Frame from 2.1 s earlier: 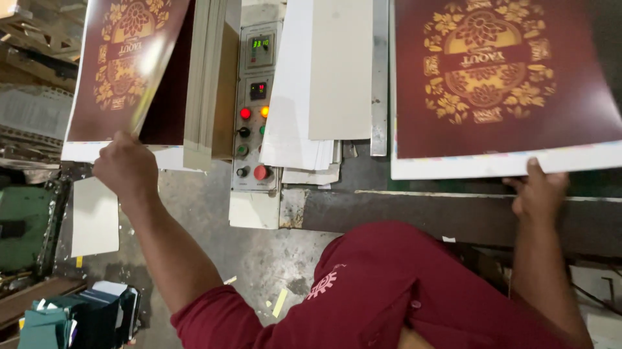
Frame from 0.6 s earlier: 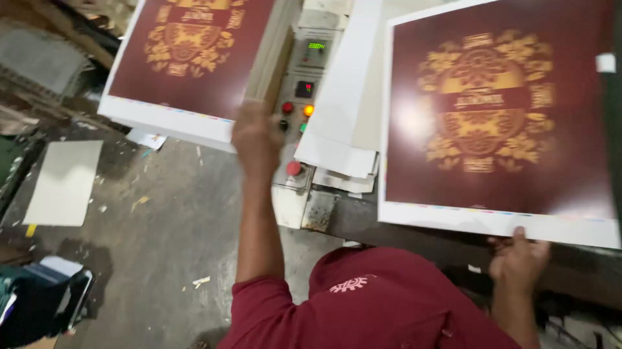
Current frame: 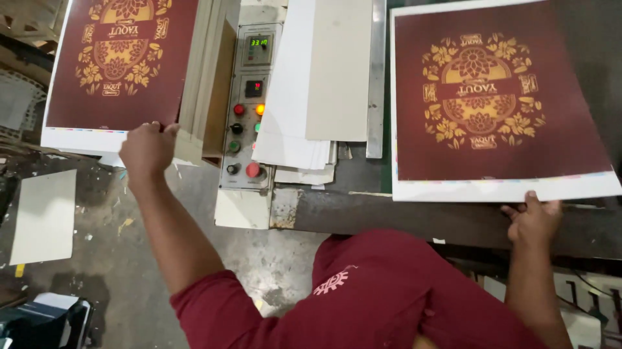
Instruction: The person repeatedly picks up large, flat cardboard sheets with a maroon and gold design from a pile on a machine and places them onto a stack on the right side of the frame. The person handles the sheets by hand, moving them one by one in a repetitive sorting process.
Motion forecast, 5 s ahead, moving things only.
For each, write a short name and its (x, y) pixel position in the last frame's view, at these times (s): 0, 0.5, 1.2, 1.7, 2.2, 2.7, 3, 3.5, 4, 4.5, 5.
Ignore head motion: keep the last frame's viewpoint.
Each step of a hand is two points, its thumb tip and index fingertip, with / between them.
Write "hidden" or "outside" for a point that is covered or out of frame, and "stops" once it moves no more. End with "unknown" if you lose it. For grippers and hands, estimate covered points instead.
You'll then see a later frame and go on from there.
maroon and gold printed sheet: (478, 91) (476, 35) outside outside hidden hidden hidden hidden hidden hidden hidden
maroon and gold printed sheet: (124, 32) (145, 53) (355, 126) (535, 85) (546, 72) (374, 113) (374, 113) (374, 113) hidden hidden hidden
maroon and gold printed sheet: hidden (151, 41) (151, 41) (151, 41) (155, 42) (120, 87) (218, 119) (334, 118) (467, 92) (487, 70) (505, 12)
maroon and gold printed sheet: hidden hidden hidden hidden hidden (170, 95) (170, 95) (170, 95) (170, 95) (134, 54) (233, 94)
left hand: (173, 125)/(157, 131) (180, 119)/(180, 133) (407, 139)/(399, 134) (188, 134)/(158, 143) (185, 146)/(173, 154) (148, 128)/(149, 131) (356, 128)/(352, 126) (288, 111)/(282, 111) (181, 138)/(160, 151) (161, 118)/(164, 130) (340, 137)/(335, 144)
right hand: (528, 190)/(540, 180) (509, 124)/(514, 120) (412, 186)/(408, 183) (533, 190)/(545, 177) (508, 167)/(516, 156) (485, 162)/(483, 152) (403, 172)/(393, 158) (448, 168)/(448, 161) (535, 193)/(549, 177) (530, 159)/(538, 152) (470, 151)/(469, 144)

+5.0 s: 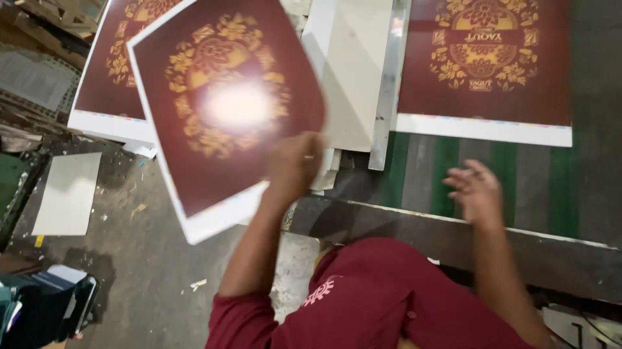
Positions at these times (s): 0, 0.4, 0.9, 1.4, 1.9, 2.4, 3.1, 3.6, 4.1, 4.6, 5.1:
maroon and gold printed sheet: (228, 87) (319, 113) (442, 97) (492, 114) (485, 62) (488, 23) hidden hidden hidden hidden hidden
maroon and gold printed sheet: (112, 53) (112, 53) (112, 53) (139, 46) (212, 47) (309, 103) (439, 90) (490, 115) (489, 67) (492, 11) (492, 11)
maroon and gold printed sheet: hidden hidden hidden (136, 49) (136, 49) (136, 49) (136, 49) (134, 67) (212, 40) (267, 84) (323, 107)
left hand: (321, 140)/(317, 147) (424, 177)/(408, 166) (194, 109)/(171, 111) (148, 106)/(142, 115) (263, 117)/(254, 133) (419, 168)/(405, 172) (188, 108)/(175, 106) (157, 109)/(153, 115) (235, 120)/(234, 129) (350, 153)/(343, 158) (386, 148)/(375, 146)
right hand: (465, 170)/(468, 163) (400, 199)/(396, 197) (512, 202)/(521, 189) (548, 229)/(558, 220) (521, 158)/(522, 152) (396, 205)/(394, 192) (521, 197)/(528, 185) (555, 237)/(554, 230) (528, 164)/(534, 158) (444, 174)/(443, 164) (426, 188)/(424, 184)

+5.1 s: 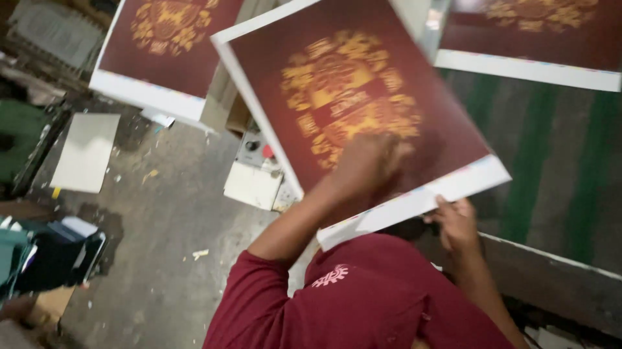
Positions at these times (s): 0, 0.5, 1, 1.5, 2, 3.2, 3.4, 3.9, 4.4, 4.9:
maroon and gold printed sheet: (345, 102) (497, 106) (517, 113) (524, 43) (525, 18) hidden hidden hidden hidden hidden
maroon and gold printed sheet: (170, 19) (170, 19) (188, 15) (240, 14) (305, 94) (513, 101) (516, 69) (516, 11) (516, 11) hidden
maroon and gold printed sheet: hidden hidden (163, 11) (163, 11) (163, 11) (178, 20) (178, 9) (216, 30) (295, 83) (479, 89)
maroon and gold printed sheet: hidden hidden hidden hidden hidden hidden hidden (144, 35) (144, 35) (174, 12)
left hand: (404, 151)/(393, 148) (207, 105)/(173, 97) (182, 87)/(177, 96) (280, 121)/(272, 134) (427, 177)/(409, 179) (197, 100)/(192, 107) (193, 97)/(186, 106) (266, 119)/(264, 126) (421, 169)/(404, 161) (246, 98)/(209, 84)
right hand: (439, 196)/(436, 192) (546, 225)/(557, 214) (543, 230)/(554, 222) (543, 146)/(545, 142) (381, 219)/(381, 209) (536, 216)/(550, 209) (531, 174)/(539, 167) (446, 183)/(448, 171) (405, 189)/(404, 186) (535, 221)/(544, 213)

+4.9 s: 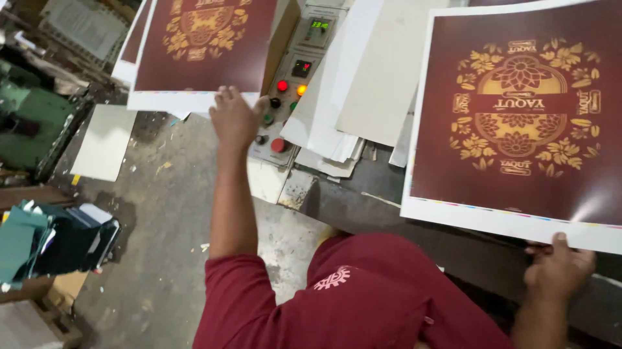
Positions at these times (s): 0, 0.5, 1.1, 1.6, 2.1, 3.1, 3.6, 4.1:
maroon and gold printed sheet: (520, 104) (558, 106) (554, 13) (554, 13) hidden hidden hidden hidden
maroon and gold printed sheet: (206, 15) (223, 12) (220, 25) (323, 93) (508, 87) (558, 49) outside outside
maroon and gold printed sheet: hidden hidden (272, 52) (272, 52) (230, 36) (228, 13) (274, 26) (393, 78)
left hand: (267, 98)/(230, 84) (243, 97)/(239, 101) (239, 100)/(238, 105) (446, 180)/(434, 170) (300, 120)/(276, 92) (280, 101)/(276, 96) (378, 131)/(376, 123) (328, 122)/(319, 104)
right hand: (557, 234)/(567, 227) (555, 231)/(571, 226) (525, 169)/(528, 164) (408, 194)/(410, 181) (542, 214)/(555, 203) (568, 167)/(568, 160) (443, 162)/(433, 147) (499, 182)/(503, 172)

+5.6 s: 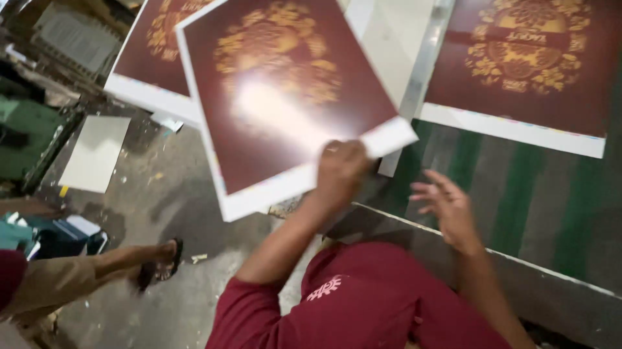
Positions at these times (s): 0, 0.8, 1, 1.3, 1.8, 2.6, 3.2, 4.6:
maroon and gold printed sheet: (277, 73) (478, 111) (510, 128) (522, 135) (532, 80) (562, 10) (562, 10) hidden
maroon and gold printed sheet: (157, 39) (157, 39) (157, 39) (222, 8) (296, 25) (350, 120) (523, 122) (495, 34)
maroon and gold printed sheet: hidden hidden hidden (225, 20) (225, 20) (225, 20) (225, 20) (163, 157)
left hand: (365, 165)/(362, 155) (222, 96)/(188, 87) (213, 107)/(194, 106) (181, 88)/(176, 93) (256, 101)/(250, 114) (417, 169)/(403, 162) (216, 108)/(189, 99) (399, 180)/(386, 181)
right hand: (439, 189)/(436, 174) (543, 238)/(558, 226) (567, 268)/(577, 257) (570, 268)/(585, 260) (568, 185)/(575, 177) (425, 203)/(421, 201) (548, 245)/(564, 237) (373, 213)/(372, 194)

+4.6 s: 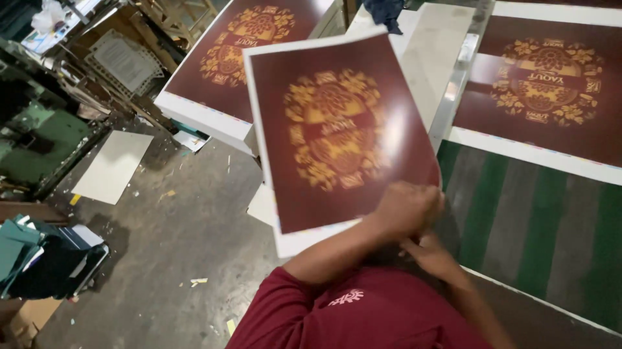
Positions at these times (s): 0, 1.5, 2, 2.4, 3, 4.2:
maroon and gold printed sheet: (335, 128) (608, 89) outside outside outside hidden
maroon and gold printed sheet: (238, 44) (272, 30) (272, 39) (316, 37) (519, 127) (561, 86)
maroon and gold printed sheet: hidden hidden hidden (252, 46) (252, 46) (266, 36)
left hand: (441, 205)/(427, 205) (257, 107)/(256, 108) (262, 116)/(253, 113) (349, 114)/(349, 117) (311, 105)/(305, 92) (261, 120)/(248, 118)
right hand: (403, 240)/(401, 221) (576, 223)/(582, 218) (537, 245)/(539, 236) (468, 221)/(464, 208) (543, 249)/(550, 245) (546, 236)/(550, 227)

